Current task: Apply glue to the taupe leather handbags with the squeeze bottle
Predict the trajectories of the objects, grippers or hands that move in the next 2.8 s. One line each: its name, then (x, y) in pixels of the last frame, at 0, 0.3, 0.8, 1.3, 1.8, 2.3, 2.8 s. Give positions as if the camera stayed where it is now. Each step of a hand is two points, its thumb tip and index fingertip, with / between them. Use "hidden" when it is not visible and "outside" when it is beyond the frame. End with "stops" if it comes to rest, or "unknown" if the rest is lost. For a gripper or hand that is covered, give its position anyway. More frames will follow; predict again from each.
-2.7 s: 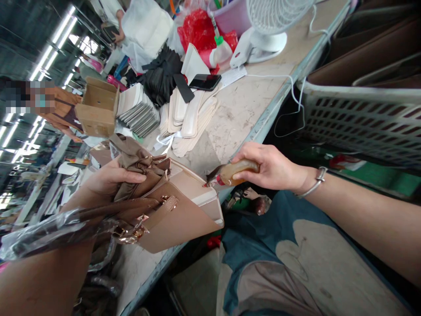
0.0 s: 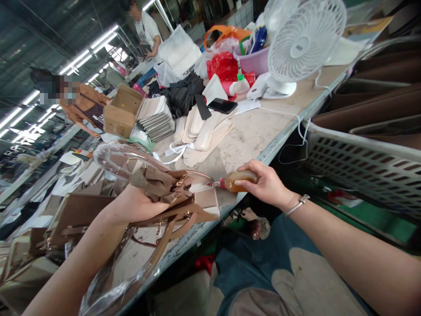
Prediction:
left hand: (177, 197)/(182, 191) (176, 199)/(185, 191) (178, 197)/(184, 194) (180, 191)/(181, 193) (181, 192)/(185, 191) (176, 197)/(176, 205) (178, 200)/(182, 206)
right hand: (239, 181)/(240, 173) (241, 183)/(241, 177) (240, 186)/(236, 182) (236, 183)/(237, 176) (240, 180)/(237, 174) (236, 182)/(236, 175) (240, 183)/(240, 176)

